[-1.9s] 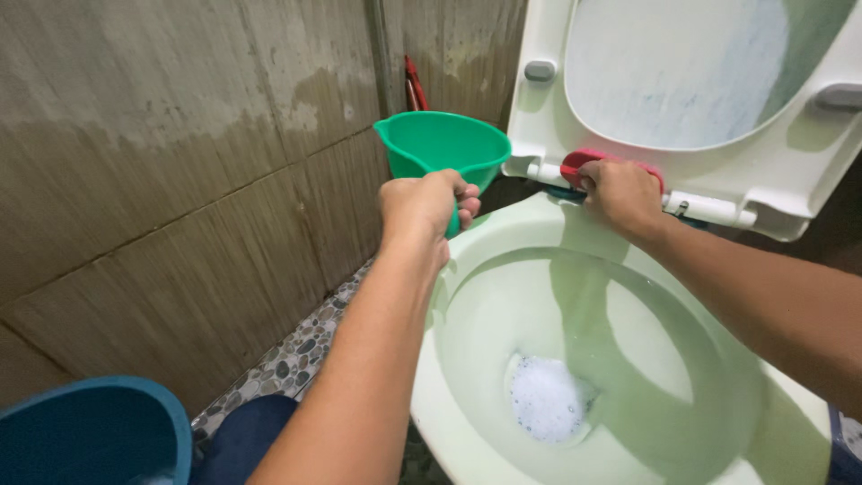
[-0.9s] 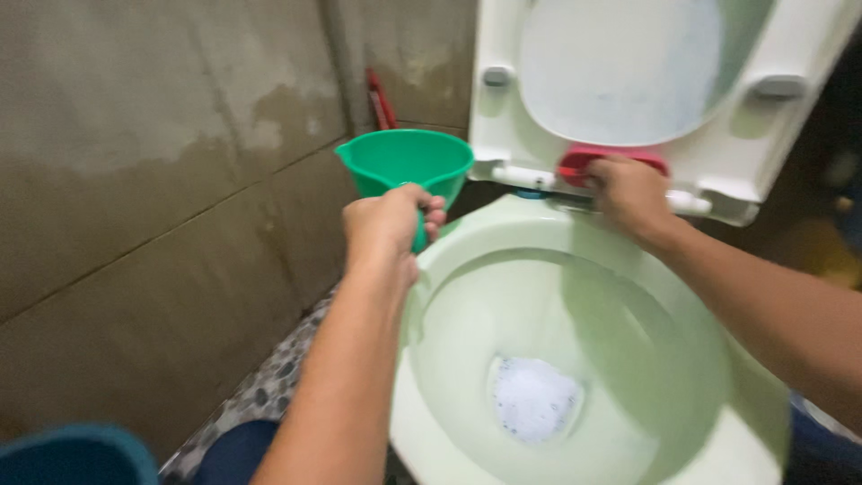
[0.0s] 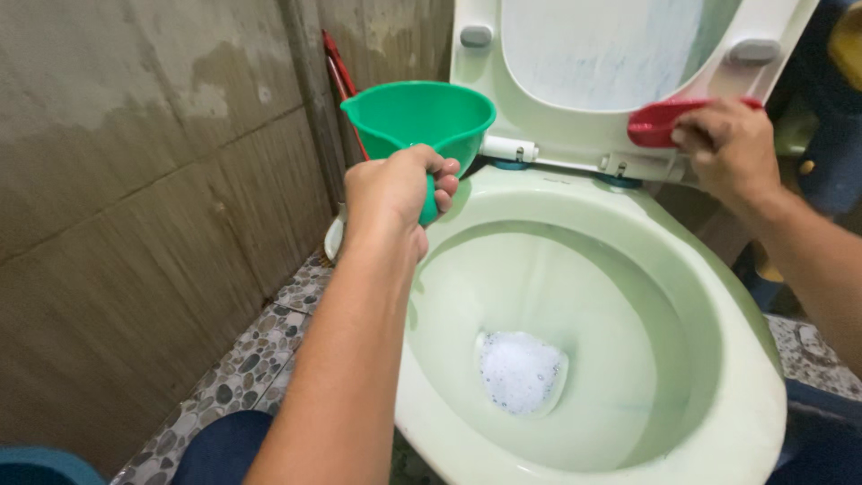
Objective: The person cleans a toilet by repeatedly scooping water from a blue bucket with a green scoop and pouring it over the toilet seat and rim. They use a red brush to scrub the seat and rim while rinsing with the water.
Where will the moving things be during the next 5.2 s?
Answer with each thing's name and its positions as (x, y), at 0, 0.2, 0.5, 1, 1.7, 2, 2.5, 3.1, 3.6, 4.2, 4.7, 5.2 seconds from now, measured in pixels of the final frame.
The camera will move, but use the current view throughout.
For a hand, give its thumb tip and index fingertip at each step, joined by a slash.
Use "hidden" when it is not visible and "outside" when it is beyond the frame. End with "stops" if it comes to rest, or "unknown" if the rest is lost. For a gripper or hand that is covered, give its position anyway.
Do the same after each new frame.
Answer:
green plastic water scoop: (420, 123) (428, 127) (415, 128) (365, 125) (373, 134) (365, 140) (350, 145) (424, 141) (458, 70) outside outside outside
red hand scrub brush: (684, 123) (679, 108) (684, 80) (584, 121) (516, 137) (507, 138) (466, 95) (613, 167) (727, 131) (678, 134) (695, 89) (736, 53)
left hand: (438, 159)/(443, 167) (444, 163)/(449, 169) (435, 161)/(437, 162) (388, 158)/(394, 163) (401, 167)/(407, 174) (390, 172)/(400, 180) (382, 177)/(389, 181) (442, 181)/(447, 184) (480, 115)/(486, 125) outside outside unknown
right hand: (678, 134)/(678, 128) (687, 108)/(687, 104) (696, 78)/(699, 83) (575, 131)/(579, 129) (516, 143)/(522, 142) (511, 151)/(520, 150) (462, 102)/(467, 99) (613, 175)/(617, 176) (733, 131)/(741, 137) (697, 104)/(690, 100) (697, 88)/(683, 79) (774, 36)/(750, 22)

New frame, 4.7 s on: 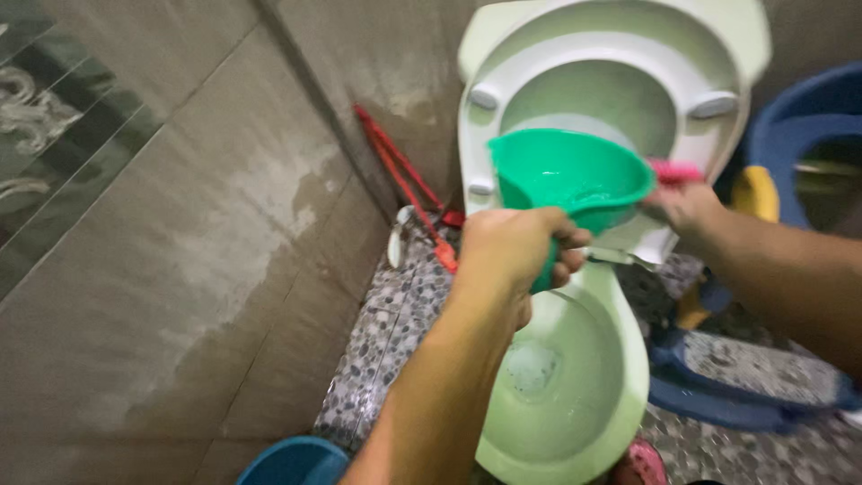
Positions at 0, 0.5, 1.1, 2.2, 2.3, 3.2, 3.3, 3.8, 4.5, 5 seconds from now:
green plastic water scoop: (568, 179) (672, 141) (647, 39) (414, 98) (418, 91) outside outside outside outside outside
red hand scrub brush: (669, 176) (688, 179) (638, 84) (507, 89) (511, 86) (537, 82) (564, 77) (559, 74) (606, 24) (655, 44)
left hand: (571, 225)/(576, 233) (621, 135)/(619, 143) outside/(584, 1) (356, 71)/(369, 80) (365, 72)/(380, 77) outside outside outside outside (415, 38)/(394, 33)
right hand: (671, 176)/(661, 168) (717, 166)/(700, 156) (648, 78)/(625, 80) (516, 68)/(515, 78) (504, 80)/(509, 89) (538, 112)/(532, 105) (567, 107)/(567, 97) (552, 99)/(551, 94) outside/(602, 3) (651, 1)/(653, 13)

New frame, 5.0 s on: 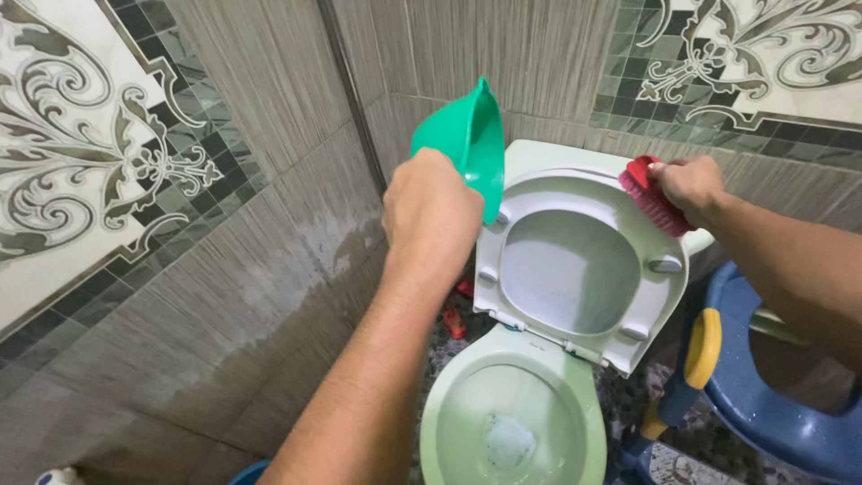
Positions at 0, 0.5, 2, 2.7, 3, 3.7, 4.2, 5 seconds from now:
green plastic water scoop: (465, 143) (496, 153) (394, 137) (403, 134) (424, 159) (387, 310) (350, 444) outside
red hand scrub brush: (653, 195) (656, 227) hidden (627, 196) (642, 213) (550, 423) outside (437, 468)
white toilet seat: (571, 269) (571, 269) (571, 269) (571, 269) (564, 281) (510, 398) (521, 451) outside
left hand: (459, 193)/(446, 184) (489, 196)/(475, 193) (391, 177)/(383, 177) (399, 175)/(386, 185) (418, 201)/(406, 206) (372, 361)/(369, 354) outside outside
right hand: (651, 165)/(654, 172) (662, 205)/(669, 217) (490, 204)/(492, 206) (614, 179)/(643, 166) (620, 192)/(637, 186) (527, 393)/(538, 395) (492, 474)/(504, 472) (422, 464)/(432, 442)

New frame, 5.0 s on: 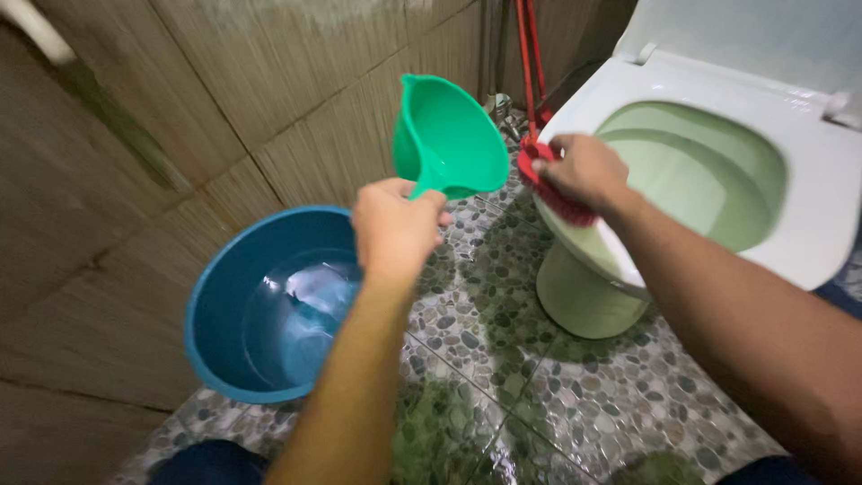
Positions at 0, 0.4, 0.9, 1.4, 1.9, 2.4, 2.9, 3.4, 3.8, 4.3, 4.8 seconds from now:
green plastic water scoop: (450, 137) (318, 226) (350, 291) (326, 240) (436, 148) (476, 169) (490, 133) (492, 98) (534, 144) (706, 187) (758, 168)
red hand scrub brush: (554, 183) (567, 153) (555, 156) (553, 153) (555, 160) (579, 159) (584, 145) (582, 155) (678, 216) (819, 221) outside
left hand: (435, 197)/(436, 198) (295, 259)/(292, 267) (339, 297)/(337, 299) (307, 270)/(307, 274) (383, 135)/(394, 129) (431, 126)/(440, 129) (452, 73)/(455, 79) (433, 39)/(433, 46) (458, 96)/(465, 122) (640, 97)/(632, 114) (695, 71)/(685, 96)
right hand: (538, 167)/(551, 154) (546, 137)/(564, 112) (536, 139)/(551, 113) (529, 137)/(549, 113) (536, 143)/(558, 144) (545, 138)/(548, 131) (559, 124)/(561, 116) (563, 141)/(566, 127) (661, 197)/(673, 172) (783, 193)/(801, 187) (838, 173)/(842, 169)

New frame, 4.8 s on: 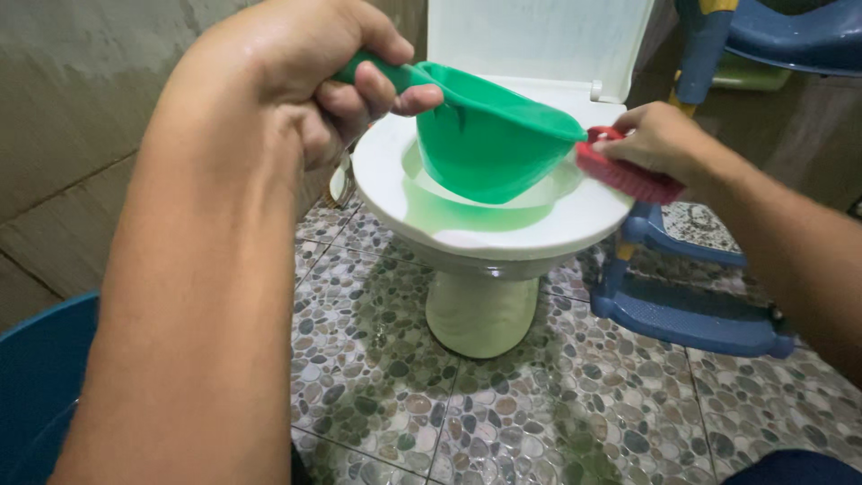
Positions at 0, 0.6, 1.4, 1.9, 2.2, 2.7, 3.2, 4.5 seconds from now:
green plastic water scoop: (492, 135) (401, 125) outside outside outside outside (276, 23) (303, 32)
red hand scrub brush: (626, 167) (613, 184) (455, 103) (393, 143) (363, 134) (373, 113) (385, 109) (450, 78)
left hand: (396, 56)/(405, 83) (303, 71)/(316, 101) outside outside outside outside outside outside
right hand: (592, 146)/(597, 145) (585, 166)/(597, 155) (444, 84)/(449, 99) (382, 130)/(386, 120) (364, 128)/(363, 123) (359, 103)/(361, 95) (369, 98)/(368, 94) (406, 78)/(409, 81)

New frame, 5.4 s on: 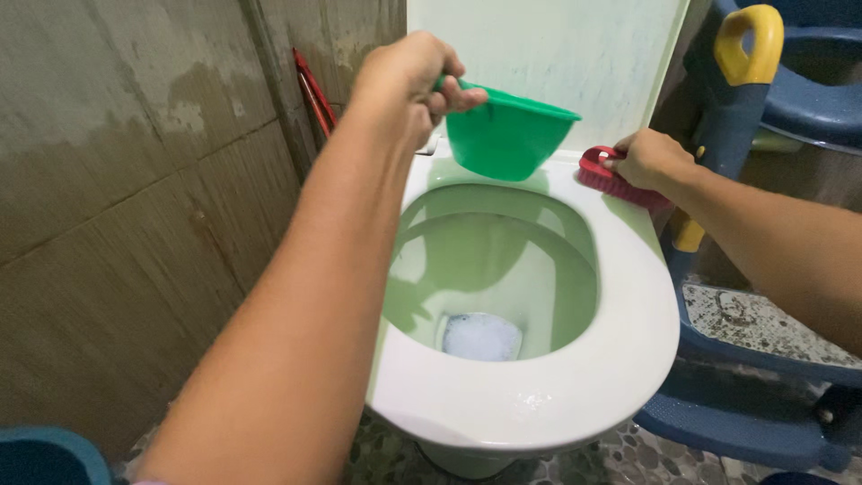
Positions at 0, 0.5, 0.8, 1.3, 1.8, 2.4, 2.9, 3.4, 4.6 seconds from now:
green plastic water scoop: (508, 132) (521, 126) (492, 134) (301, 101) (315, 135) (245, 142) (283, 146) (328, 141) (424, 157)
red hand scrub brush: (620, 178) (581, 176) (558, 170) (516, 147) (612, 147) (480, 116) (440, 132) (638, 137) (582, 301)
left hand: (446, 63)/(447, 71) (476, 59)/(477, 65) (425, 95)/(426, 95) (228, 72)/(235, 75) (247, 117)/(256, 117) (167, 133)/(187, 128) (216, 135)/(232, 131) (260, 135)/(272, 130) (364, 134)/(372, 134)
right hand: (599, 164)/(607, 157) (564, 169)/(567, 165) (554, 188)/(563, 177) (507, 143)/(519, 139) (616, 150)/(633, 150) (475, 110)/(488, 107) (431, 134)/(437, 137) (629, 136)/(647, 129) (612, 284)/(610, 262)

